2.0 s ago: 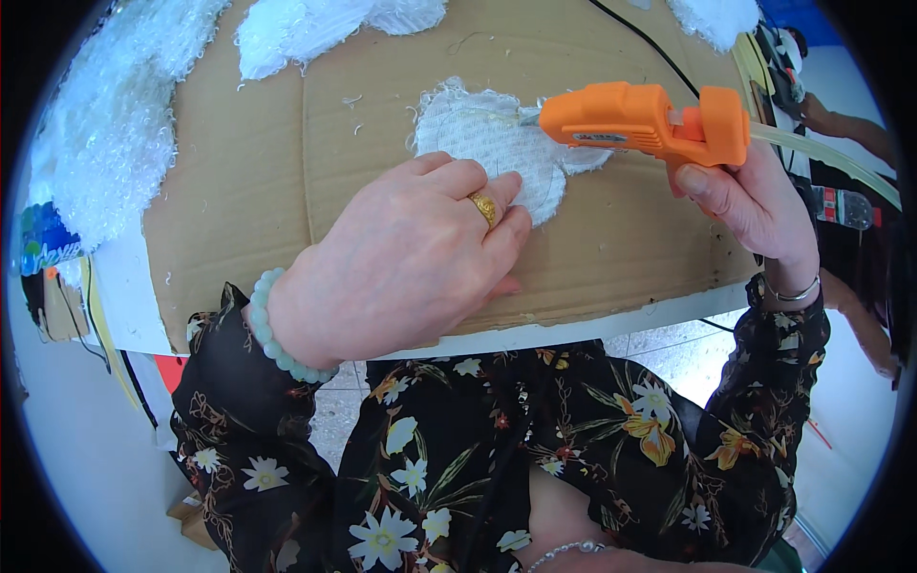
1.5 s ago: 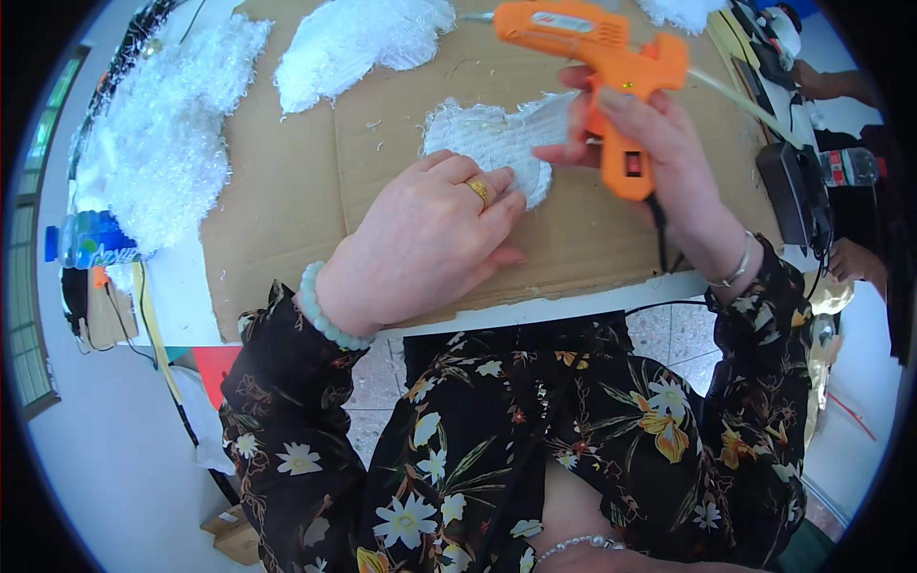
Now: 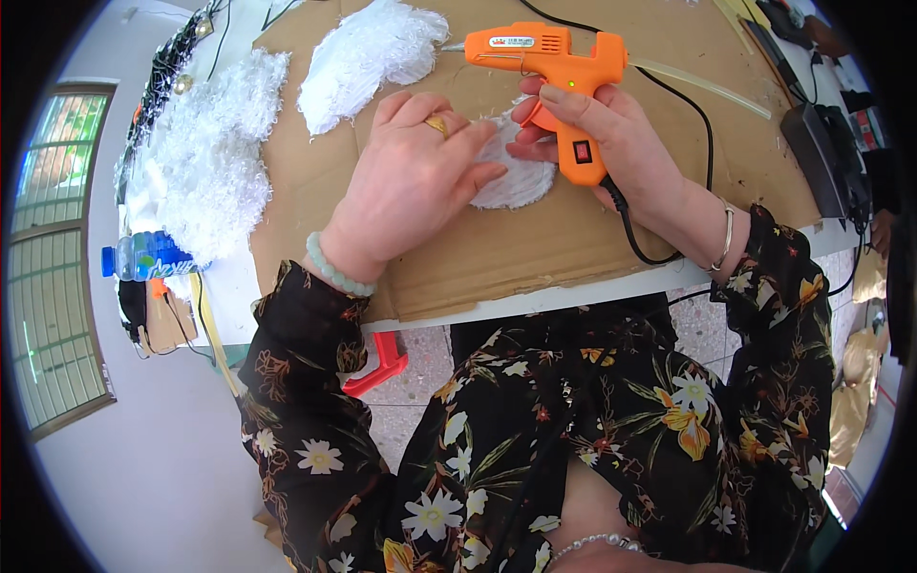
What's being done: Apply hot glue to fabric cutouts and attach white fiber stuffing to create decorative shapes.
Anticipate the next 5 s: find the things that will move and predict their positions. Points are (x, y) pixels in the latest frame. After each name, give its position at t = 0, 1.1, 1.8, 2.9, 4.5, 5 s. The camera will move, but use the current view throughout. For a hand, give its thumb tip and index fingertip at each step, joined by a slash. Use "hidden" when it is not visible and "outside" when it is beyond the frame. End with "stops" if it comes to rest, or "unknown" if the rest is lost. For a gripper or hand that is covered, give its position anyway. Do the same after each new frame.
orange hot glue gun: (566, 69) (569, 65) (680, 105) (642, 123) (688, 100) (693, 53)
white wing-shaped fabric cutout: (513, 160) (506, 159) (521, 145) (522, 148) (530, 146) (518, 136)
left hand: (488, 165)/(481, 139) (470, 188)/(455, 139) (496, 160)/(505, 110) (498, 160)/(529, 89) (498, 161)/(541, 107) (511, 152)/(531, 67)
right hand: (547, 87)/(521, 89) (562, 83)/(528, 77) (684, 152)/(646, 114) (651, 182)/(627, 134) (688, 149)/(674, 121) (703, 74)/(658, 68)

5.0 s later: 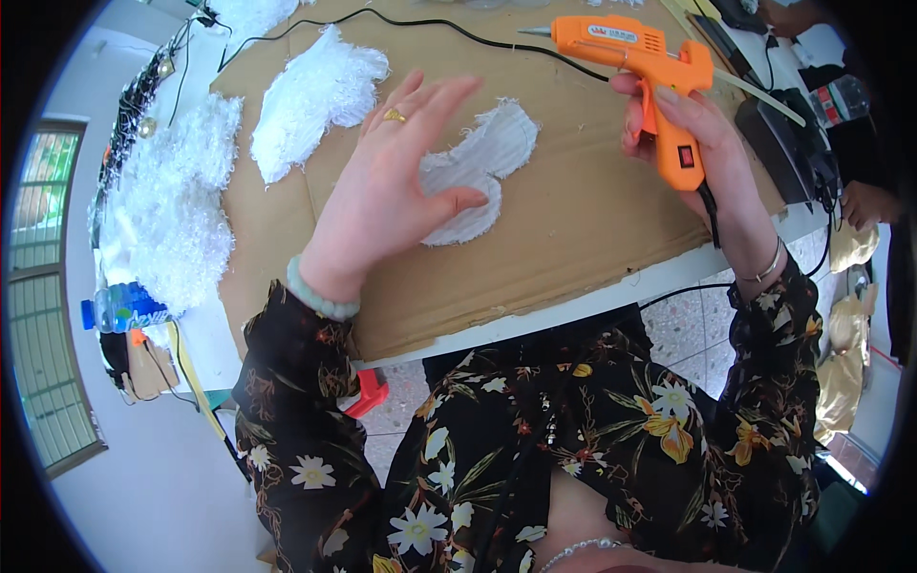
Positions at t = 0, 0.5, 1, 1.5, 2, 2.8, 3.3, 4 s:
orange hot glue gun: (652, 67) (655, 77) (661, 79) (669, 101) (673, 96) (543, 126) (548, 133) (525, 134)
white wing-shaped fabric cutout: (476, 168) (485, 170) (491, 170) (446, 180) (446, 180) (446, 180) (446, 180) (457, 177)
left hand: (470, 184)/(485, 97) (495, 202)/(487, 124) (498, 194)/(500, 134) (453, 140)/(463, 119) (319, 50)/(291, 16) (274, 302)/(267, 276) (380, 145)/(382, 121) (390, 138)/(393, 133)
right hand: (662, 90)/(615, 84) (666, 94)/(617, 94) (676, 100)/(624, 98) (685, 137)/(636, 118) (690, 140)/(637, 115) (567, 197)/(520, 140) (554, 204)/(532, 162) (536, 200)/(532, 179)

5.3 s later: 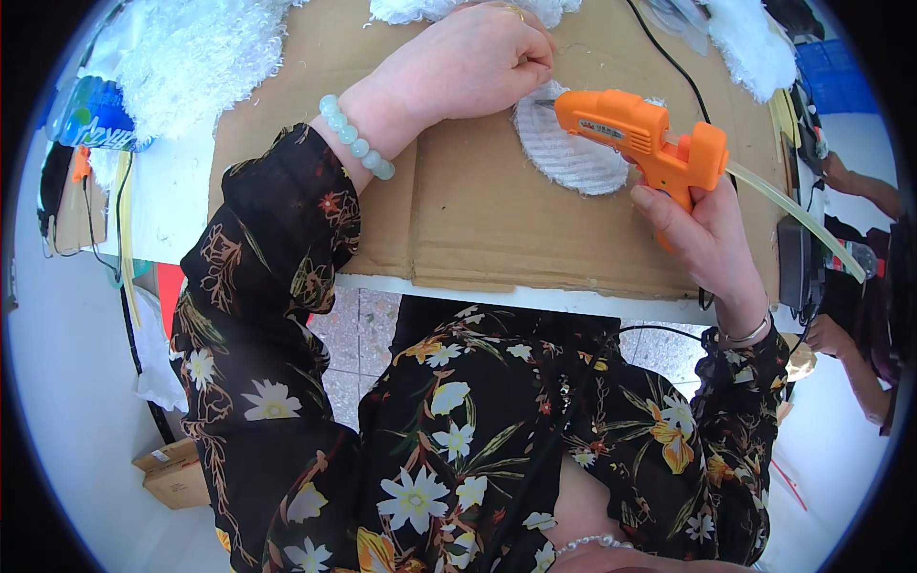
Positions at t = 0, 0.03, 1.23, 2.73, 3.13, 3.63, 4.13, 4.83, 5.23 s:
orange hot glue gun: (652, 143) (652, 143) (654, 142) (688, 104) (683, 103) stops
left hand: (534, 67)/(537, 66) (534, 67)/(537, 66) (534, 68)/(532, 67) (465, 118)/(484, 70) (464, 128)/(507, 79) (465, 73)/(499, 13) (463, 159)/(511, 93) (466, 151)/(535, 98) (427, 164)/(485, 87)
right hand: (637, 200)/(635, 162) (637, 199)/(635, 162) (639, 198)/(637, 157) (687, 118)/(646, 100) (683, 114)/(639, 95) (676, 112)/(632, 96) unknown

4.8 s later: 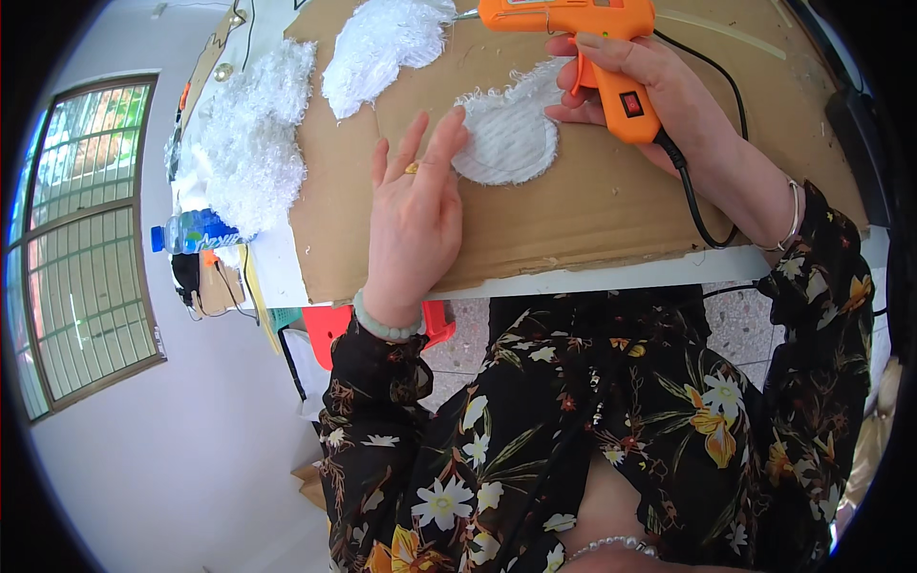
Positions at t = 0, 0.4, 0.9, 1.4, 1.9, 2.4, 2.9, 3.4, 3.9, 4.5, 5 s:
orange hot glue gun: (590, 24) (587, 25) (600, 17) (566, 93) (553, 90) (566, 94) (595, 77) (573, 12) (578, 16) (556, 37) (556, 42)
left hand: (441, 178)/(458, 111) (416, 201)/(412, 129) (447, 164)/(409, 97) (450, 136)/(418, 82) (451, 133)/(427, 82) (451, 133)/(426, 81) (438, 134)/(420, 86) (496, 221)/(460, 166) (513, 212)/(479, 142) (482, 229)/(456, 161) (470, 201)/(447, 134)
right hand: (582, 38)/(554, 52) (583, 36)/(548, 50) (609, 23)/(557, 19) (580, 147)/(567, 122) (565, 141)/(565, 124) (583, 146)/(565, 114) (611, 137)/(579, 99) (581, 27)/(543, 36) (583, 30)/(549, 42) (550, 54)/(527, 58) (546, 59)/(525, 67)

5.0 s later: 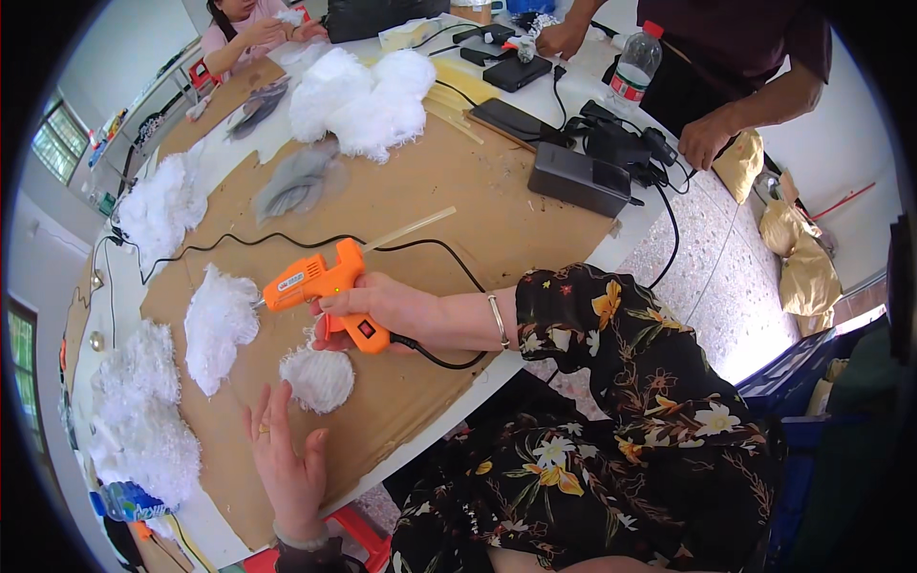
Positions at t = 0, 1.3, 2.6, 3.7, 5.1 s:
orange hot glue gun: (327, 282) (330, 249) (345, 283) (373, 337) (402, 309)
left hand: (323, 429)/(285, 385) (226, 569)/(251, 540) (303, 424)/(295, 404) (329, 397)/(305, 355) (318, 382)/(302, 362)
right hand: (322, 302)/(315, 310) (341, 259)/(323, 272) (359, 298)/(345, 306) (393, 376)/(383, 358) (427, 344)/(403, 320)

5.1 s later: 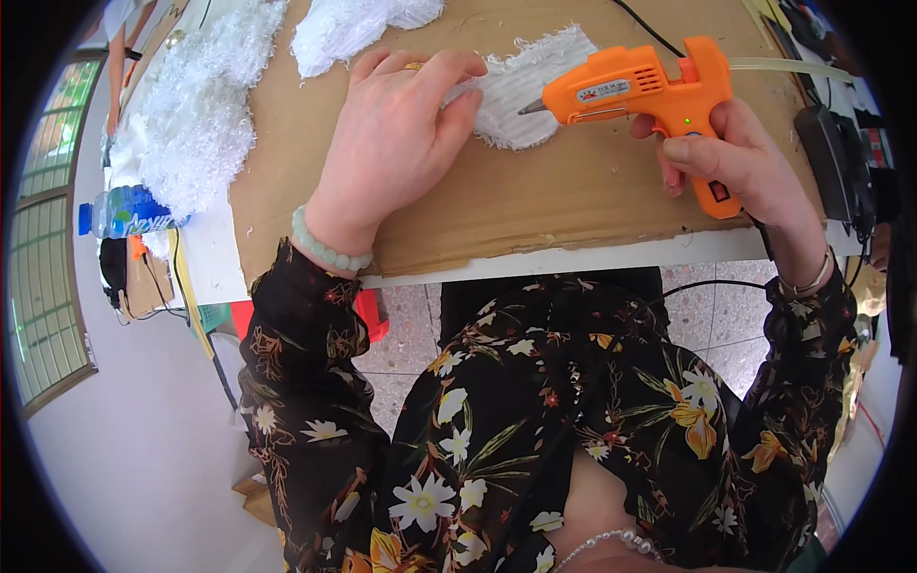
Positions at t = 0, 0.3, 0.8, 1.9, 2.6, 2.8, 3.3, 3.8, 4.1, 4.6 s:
orange hot glue gun: (659, 92) (628, 104) (631, 109) (637, 110) (649, 102) (648, 100) (651, 73) (644, 85) stops
left hand: (472, 105)/(473, 70) (500, 149)/(489, 71) (488, 131)/(484, 68) (506, 136)/(492, 69) (496, 126)/(493, 68) (495, 123)/(493, 69) (482, 104)/(485, 55) (516, 117)/(507, 43) (511, 127)/(510, 52) (513, 125)/(512, 52)
right hand: (672, 145)/(641, 103) (638, 160)/(611, 109) (638, 163)/(620, 140) (649, 163)/(634, 138) (659, 155)/(629, 101) (659, 161)/(629, 107) (659, 125)/(637, 98) (658, 135)/(637, 102) (658, 157)/(625, 106) (657, 140)/(632, 100)

